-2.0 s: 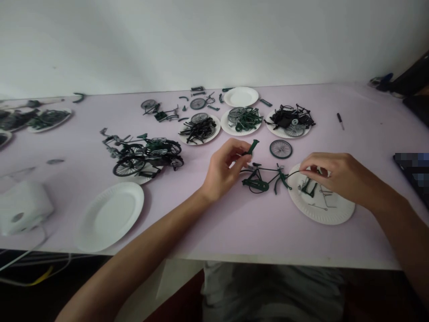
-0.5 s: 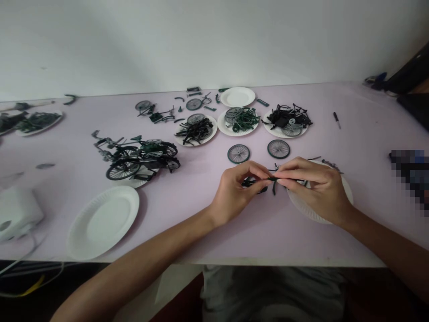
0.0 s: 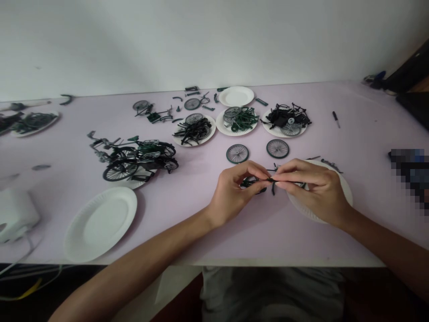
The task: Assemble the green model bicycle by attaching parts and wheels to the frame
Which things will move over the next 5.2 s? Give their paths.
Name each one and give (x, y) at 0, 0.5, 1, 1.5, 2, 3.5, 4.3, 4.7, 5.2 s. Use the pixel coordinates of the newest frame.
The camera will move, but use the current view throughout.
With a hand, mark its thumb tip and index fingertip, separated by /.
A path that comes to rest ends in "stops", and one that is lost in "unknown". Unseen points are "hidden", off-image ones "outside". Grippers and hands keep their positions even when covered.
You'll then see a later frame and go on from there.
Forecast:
small flat dark green bicycle part: (267, 180) (267, 180) (268, 180) (267, 181) (268, 181) (268, 181) (266, 183) (265, 182) (271, 171)
left hand: (275, 184)/(267, 182) (274, 184)/(267, 183) (274, 185)/(268, 183) (273, 187)/(268, 182) (274, 186)/(267, 184) (274, 187)/(267, 184) (275, 189)/(263, 176) (274, 188)/(264, 181) (260, 174)/(258, 168)
right hand: (279, 182)/(270, 182) (279, 181)/(271, 181) (279, 182)/(272, 181) (278, 184)/(273, 181) (278, 184)/(272, 182) (279, 183)/(270, 182) (277, 183)/(268, 182) (276, 184)/(268, 183) (286, 172)/(279, 176)

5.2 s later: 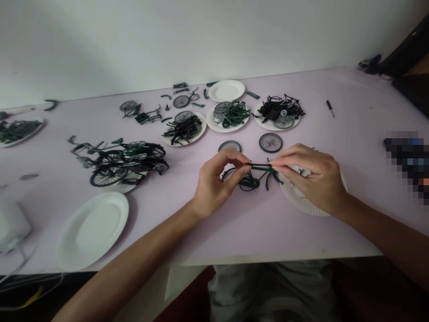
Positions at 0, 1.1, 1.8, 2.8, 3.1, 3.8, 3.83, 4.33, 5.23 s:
small flat dark green bicycle part: (261, 166) (263, 173) (266, 174) (260, 167) (261, 167) (256, 168) (256, 168) (264, 178) (257, 176)
left hand: (250, 170)/(248, 164) (258, 176)/(256, 172) (258, 175)/(259, 174) (250, 171)/(252, 169) (253, 171)/(251, 168) (258, 176)/(255, 166) (258, 177)/(255, 167) (262, 186)/(264, 179) (259, 179)/(261, 176)
right hand: (277, 167)/(269, 171) (273, 170)/(277, 177) (280, 166)/(277, 168) unknown

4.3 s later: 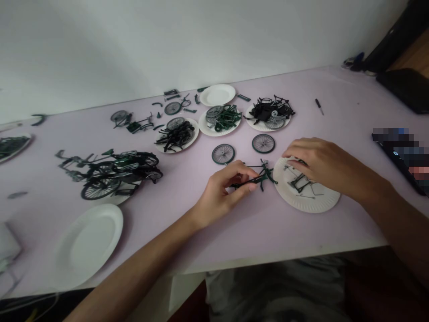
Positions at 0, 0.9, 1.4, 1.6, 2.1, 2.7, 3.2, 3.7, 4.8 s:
left hand: (256, 187)/(257, 180) (252, 180)/(253, 177) (253, 178)/(251, 178) (254, 177)/(249, 177) (257, 183)/(255, 178) (255, 184)/(259, 178) (257, 186)/(258, 183) (253, 179)/(255, 170) (254, 181)/(254, 174)
right hand: (295, 160)/(284, 164) (287, 167)/(289, 173) (282, 162)/(278, 163) (280, 165)/(276, 169) (284, 162)/(272, 163) (287, 157)/(279, 161) (285, 160)/(277, 164) (268, 174)/(270, 176) (263, 177)/(265, 176)

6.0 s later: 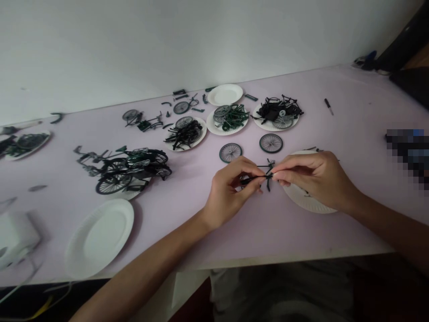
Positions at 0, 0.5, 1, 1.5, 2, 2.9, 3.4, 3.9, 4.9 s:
small flat dark green bicycle part: (258, 177) (257, 176) (257, 177) (258, 177) (257, 178) (253, 184) (251, 186) (251, 187) (253, 177)

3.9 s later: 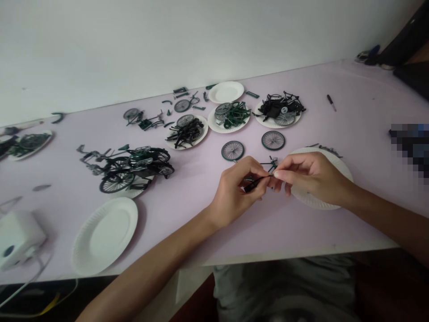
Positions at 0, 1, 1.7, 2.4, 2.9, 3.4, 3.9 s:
small flat dark green bicycle part: (255, 183) (257, 174) (266, 168) (275, 168) (269, 175) (265, 182) (301, 228)
left hand: (267, 180)/(266, 181) (269, 173)/(263, 173) (272, 172)/(264, 166) (272, 180)/(267, 177) (261, 182)/(255, 169) (276, 189)/(270, 186) (299, 226)/(303, 223)
right hand: (273, 175)/(273, 182) (271, 177)/(271, 175) (275, 169)/(274, 164) (272, 177)/(271, 168) (275, 175)/(274, 169) (297, 170)/(292, 168) (312, 157)/(309, 162)

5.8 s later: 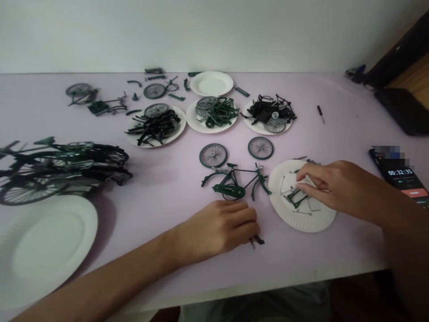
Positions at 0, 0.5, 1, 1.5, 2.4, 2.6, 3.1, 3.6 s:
small flat dark green bicycle part: (257, 239) (255, 234) (253, 232) (253, 230) (261, 227) (257, 228) (259, 228) (262, 228)
left hand: (257, 233)/(255, 237) (257, 235)/(255, 233) (257, 231)/(253, 233) (258, 233)/(255, 230) (265, 227)/(257, 228) (264, 226)/(256, 228) (263, 227)/(257, 228) (264, 226)/(254, 231)
right hand: (298, 189)/(301, 188) (295, 198)/(297, 194) (297, 193)/(301, 199) (300, 200)/(299, 205) (284, 233)/(273, 237) (278, 232)/(264, 239) (283, 233)/(262, 242) (298, 264)/(258, 258)

